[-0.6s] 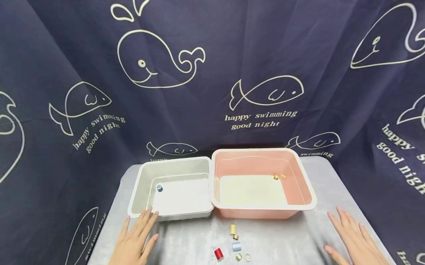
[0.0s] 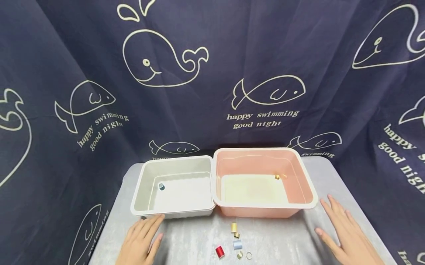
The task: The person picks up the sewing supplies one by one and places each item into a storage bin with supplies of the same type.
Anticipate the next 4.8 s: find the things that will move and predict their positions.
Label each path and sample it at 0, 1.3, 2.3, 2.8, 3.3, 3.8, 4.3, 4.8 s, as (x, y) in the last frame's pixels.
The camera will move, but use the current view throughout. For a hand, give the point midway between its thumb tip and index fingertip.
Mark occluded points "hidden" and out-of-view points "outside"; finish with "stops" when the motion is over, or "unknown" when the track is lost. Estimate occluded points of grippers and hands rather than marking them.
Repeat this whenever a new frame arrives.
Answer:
red thread spool: (220, 252) (220, 252) (220, 252) (220, 252) (222, 251) (223, 251) (222, 247) (219, 235)
left hand: (167, 225) (190, 229) (212, 234) (221, 241) (225, 251) (227, 252) (224, 249) (221, 238)
right hand: (323, 215) (318, 199) (312, 197) stops

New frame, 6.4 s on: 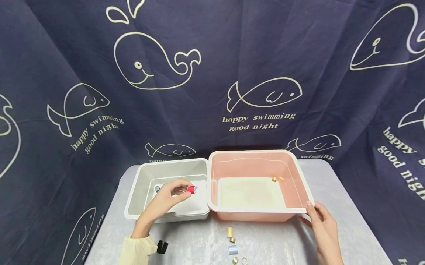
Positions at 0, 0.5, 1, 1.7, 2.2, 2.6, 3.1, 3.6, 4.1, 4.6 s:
red thread spool: (191, 189) (191, 173) (187, 167) (184, 170) (182, 178) (179, 179) (177, 185) (172, 186) stops
left hand: (196, 192) (194, 176) (190, 169) (188, 173) (184, 179) (180, 182) (176, 185) stops

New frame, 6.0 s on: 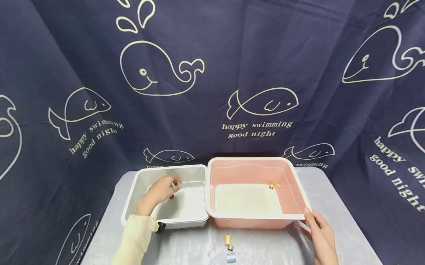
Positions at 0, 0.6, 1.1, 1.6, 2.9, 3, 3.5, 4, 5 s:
left hand: (184, 186) (186, 191) (193, 203) (196, 224) (210, 235) (212, 235) (222, 237) (226, 239) (229, 240)
right hand: (307, 210) (307, 211) (307, 211) (307, 212) (308, 212) (308, 212) (308, 211) (309, 205) (310, 202)

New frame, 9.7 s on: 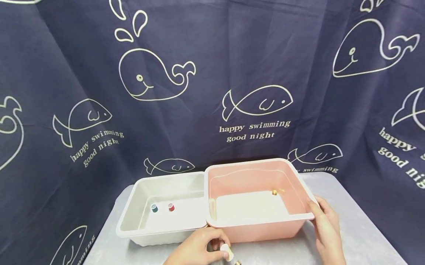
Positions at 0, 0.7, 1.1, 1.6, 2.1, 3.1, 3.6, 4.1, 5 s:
yellow thread spool: (226, 252) (189, 215) (186, 207) (186, 206) (184, 205) (185, 205) hidden hidden hidden
left hand: (233, 254) (195, 217) (192, 209) (191, 209) (189, 208) (190, 208) (188, 208) (188, 208) (200, 211)

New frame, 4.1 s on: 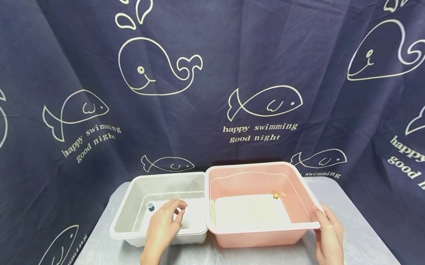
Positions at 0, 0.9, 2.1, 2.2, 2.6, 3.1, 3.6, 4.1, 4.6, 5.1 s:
gold metal thimble ring: hidden hidden outside outside outside outside outside (239, 261) hidden hidden
left hand: (187, 211) (201, 216) outside outside outside outside outside (247, 264) (236, 229) (232, 202)
right hand: (315, 204) (317, 206) (317, 206) (318, 206) (317, 206) (322, 212) (322, 214) (323, 216) (322, 214) (322, 212)

